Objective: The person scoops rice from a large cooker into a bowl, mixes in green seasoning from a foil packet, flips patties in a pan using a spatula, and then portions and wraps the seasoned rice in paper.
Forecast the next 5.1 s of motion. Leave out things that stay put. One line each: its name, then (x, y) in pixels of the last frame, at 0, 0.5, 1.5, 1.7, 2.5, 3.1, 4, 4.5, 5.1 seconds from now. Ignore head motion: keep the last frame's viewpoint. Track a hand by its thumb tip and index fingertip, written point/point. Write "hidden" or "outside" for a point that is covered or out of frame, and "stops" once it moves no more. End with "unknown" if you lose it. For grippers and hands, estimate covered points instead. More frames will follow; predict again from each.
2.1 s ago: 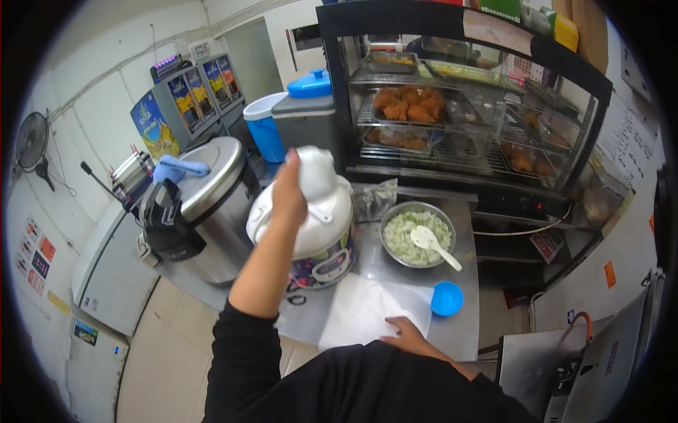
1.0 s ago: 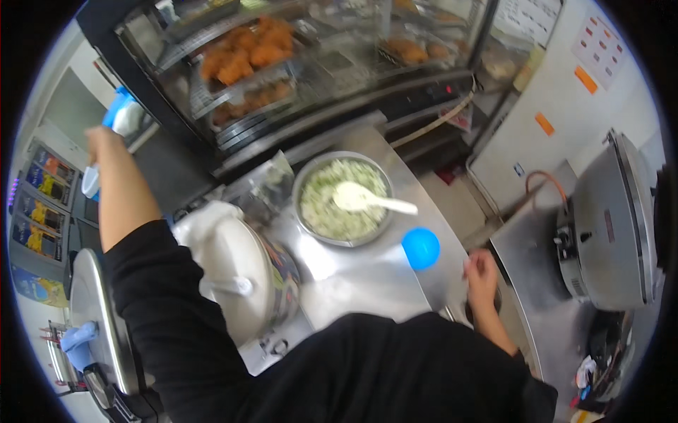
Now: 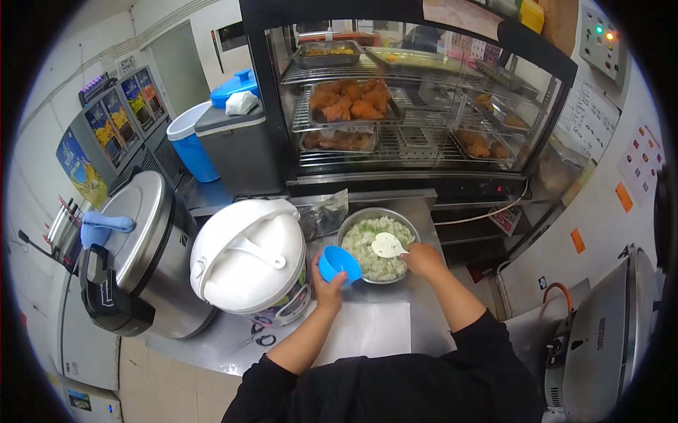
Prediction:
small blue plastic bowl: (339, 266) (340, 227) (368, 230) (347, 232) (339, 236) (347, 233) (367, 227) (368, 231) (357, 228)
white plastic rice paddle: (392, 247) (402, 231) (384, 232) (401, 231) (397, 244) (408, 246) (410, 222) (380, 235) (376, 230)
left hand: (343, 270)/(324, 248) (349, 229)/(321, 217) (363, 216)/(370, 218) (343, 225)/(346, 221) (342, 240)/(319, 226) (355, 233)/(332, 217) (363, 234)/(358, 206) (369, 235)/(361, 213) (361, 231)/(344, 211)
right hand: (406, 250)/(415, 247) (415, 234)/(420, 236) (408, 253)/(403, 238) (426, 248)/(420, 235) (404, 241)/(410, 245) (416, 241)/(419, 248) (428, 243)/(425, 234) (400, 236)/(403, 252) (400, 231)/(402, 244)

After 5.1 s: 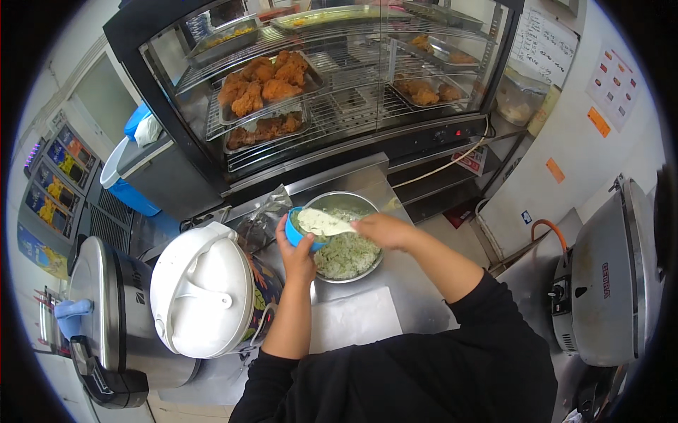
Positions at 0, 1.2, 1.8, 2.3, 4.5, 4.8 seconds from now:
small blue plastic bowl: (305, 229) (296, 233) (314, 225) (314, 223) (365, 237) (376, 312)
white plastic rice paddle: (328, 223) (363, 221) (360, 206) (328, 227) hidden (359, 237)
left hand: (311, 232)/(288, 213) (301, 231)/(274, 223) (302, 230)/(308, 207) (318, 234)/(299, 204) (325, 245)/(322, 230) (334, 366)/(333, 347)
right hand: (354, 219)/(362, 231) (377, 225)/(380, 230) (378, 229)/(378, 217) (350, 236)/(354, 253) (398, 204)/(347, 222) (395, 282)/(363, 296)

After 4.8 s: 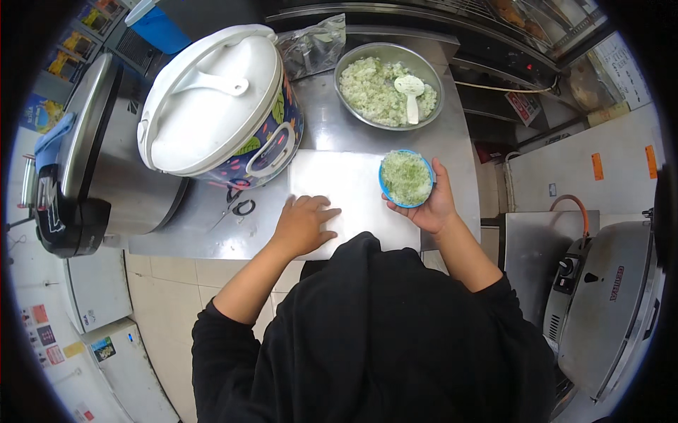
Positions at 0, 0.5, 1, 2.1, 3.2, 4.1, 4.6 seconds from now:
small blue plastic bowl: (407, 178) (351, 186) (424, 170) (458, 167) stops
white wrapping paper sheet: (355, 201) (355, 201) (355, 201) (359, 189) (362, 190) (361, 210) (336, 182)
left hand: (332, 234)/(338, 210) (324, 230)/(322, 211) (314, 248)/(311, 238) (307, 217)/(307, 196) (357, 239)/(371, 223) (324, 224)/(332, 214) (318, 182)/(316, 172)
right hand: (437, 153)/(395, 157) (354, 201)/(355, 163) (450, 153)/(423, 152) (407, 226)/(413, 212) (387, 171)/(388, 155) (397, 237)/(392, 229) (371, 200)/(374, 193)

